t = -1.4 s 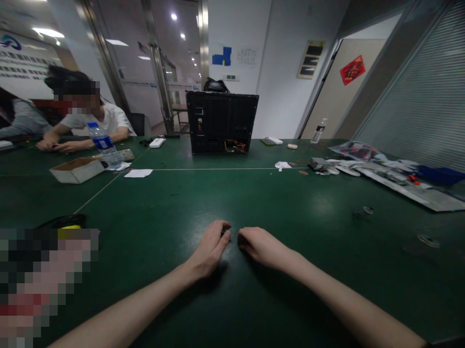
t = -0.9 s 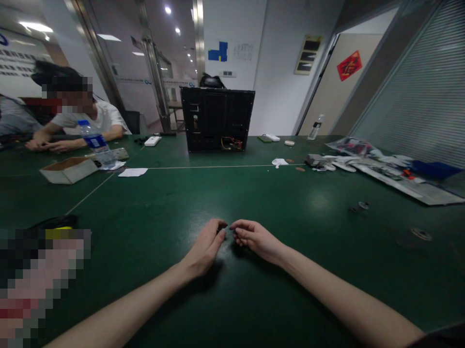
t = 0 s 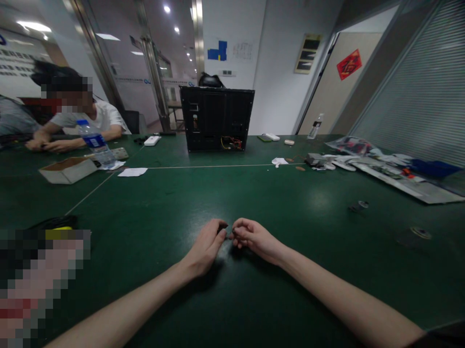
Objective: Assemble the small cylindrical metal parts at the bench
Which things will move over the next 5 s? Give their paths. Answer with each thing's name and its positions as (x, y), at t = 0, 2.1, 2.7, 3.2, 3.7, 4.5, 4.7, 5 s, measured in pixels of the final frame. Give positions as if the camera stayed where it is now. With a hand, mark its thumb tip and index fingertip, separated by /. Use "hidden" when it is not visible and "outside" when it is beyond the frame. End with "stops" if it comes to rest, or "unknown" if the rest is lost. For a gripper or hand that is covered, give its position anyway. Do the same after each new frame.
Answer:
short metal cylinder with spoked end cap: (362, 206) (362, 206) (339, 201) (313, 196) (231, 242) (231, 245) (231, 242) (229, 239)
left hand: (224, 230)/(229, 229) (225, 232)/(229, 233) (226, 233)/(229, 232) (224, 233)/(228, 233) (222, 229)/(230, 232) (234, 254)/(229, 237) (234, 249)/(229, 241) (231, 239)/(229, 239)

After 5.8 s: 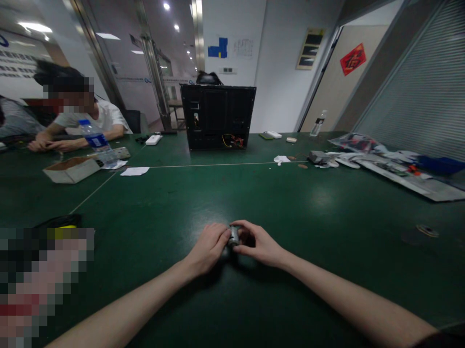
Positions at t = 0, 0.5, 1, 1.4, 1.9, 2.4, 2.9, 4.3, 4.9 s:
left hand: (231, 231)/(231, 245) (230, 230)/(233, 244) (232, 232)/(231, 244) (237, 242)/(231, 242) (236, 239)/(232, 245) (235, 237)/(233, 244) (233, 237)/(233, 243) (235, 236)/(228, 243) (232, 232)/(230, 246)

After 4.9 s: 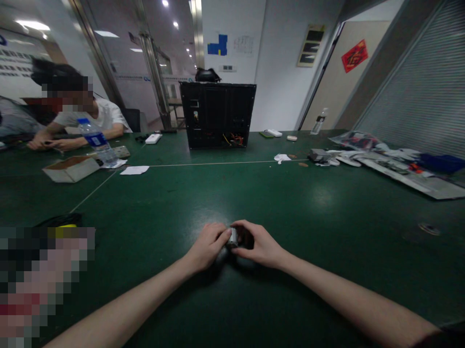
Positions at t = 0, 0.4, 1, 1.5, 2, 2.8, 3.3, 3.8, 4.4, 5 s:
left hand: (232, 230)/(230, 245) (232, 232)/(230, 244) (234, 236)/(232, 242) (234, 234)/(230, 243) (235, 235)/(231, 240) (232, 235)/(232, 239) (231, 237)/(232, 230) (234, 246)/(234, 236) (232, 242)/(231, 234) (230, 241)/(230, 231)
right hand: (234, 254)/(231, 230) (235, 253)/(233, 226) (235, 259)/(228, 230) (234, 257)/(230, 232) (238, 254)/(232, 229) (238, 251)/(232, 229) (244, 246)/(230, 228) (237, 240)/(234, 238) (240, 232)/(238, 230) (240, 241)/(235, 230)

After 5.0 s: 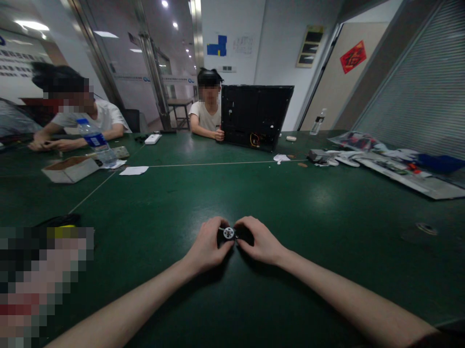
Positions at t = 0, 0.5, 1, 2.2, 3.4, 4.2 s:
short metal cylinder with spoked end cap: (228, 234) (229, 234) (236, 227) hidden (370, 207) (370, 207)
left hand: (231, 241)/(230, 231) (236, 247)/(232, 227) stops
right hand: (240, 241)/(235, 230) (235, 246)/(228, 232) (236, 236)/(233, 226) (332, 196)/(348, 181) (242, 236)/(239, 231) (330, 187)/(330, 185)

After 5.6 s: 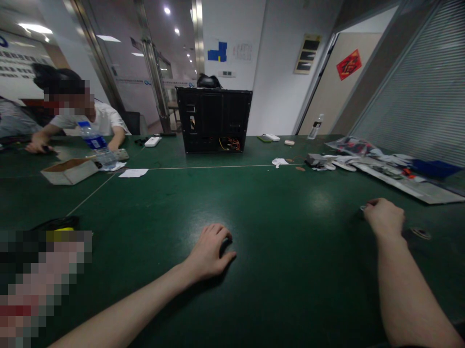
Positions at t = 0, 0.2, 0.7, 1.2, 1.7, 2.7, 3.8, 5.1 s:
long metal cylindrical housing: (417, 237) (417, 237) (371, 238) (315, 239) (243, 241) (232, 244) (233, 246) (234, 238)
left hand: (236, 254)/(233, 241) (236, 253)/(234, 242) (235, 254)/(233, 243) (235, 254)/(233, 243) (237, 249)/(234, 237) (230, 235)/(232, 236) (233, 238)/(229, 245) (230, 235)/(230, 243)
right hand: (366, 205)/(368, 207) (365, 206)/(368, 207) (374, 208)/(386, 206) unknown

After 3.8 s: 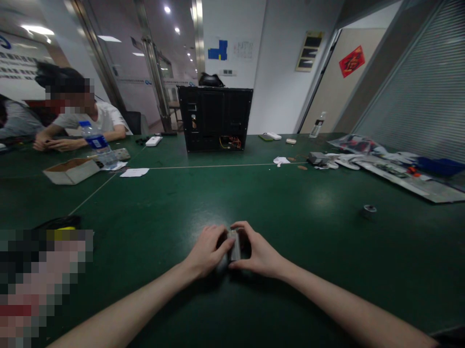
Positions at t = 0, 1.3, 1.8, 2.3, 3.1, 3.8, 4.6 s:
left hand: (234, 237)/(230, 245) (231, 234)/(231, 242) (231, 237)/(232, 240) (231, 235)/(232, 246) (235, 241)/(232, 242) (224, 231)/(229, 248) (226, 232)/(229, 253)
right hand: (231, 271)/(232, 230) (232, 258)/(233, 224) (234, 260)/(230, 224) (233, 261)/(230, 228) (233, 262)/(230, 226) (234, 249)/(231, 239) (235, 247)/(232, 241)

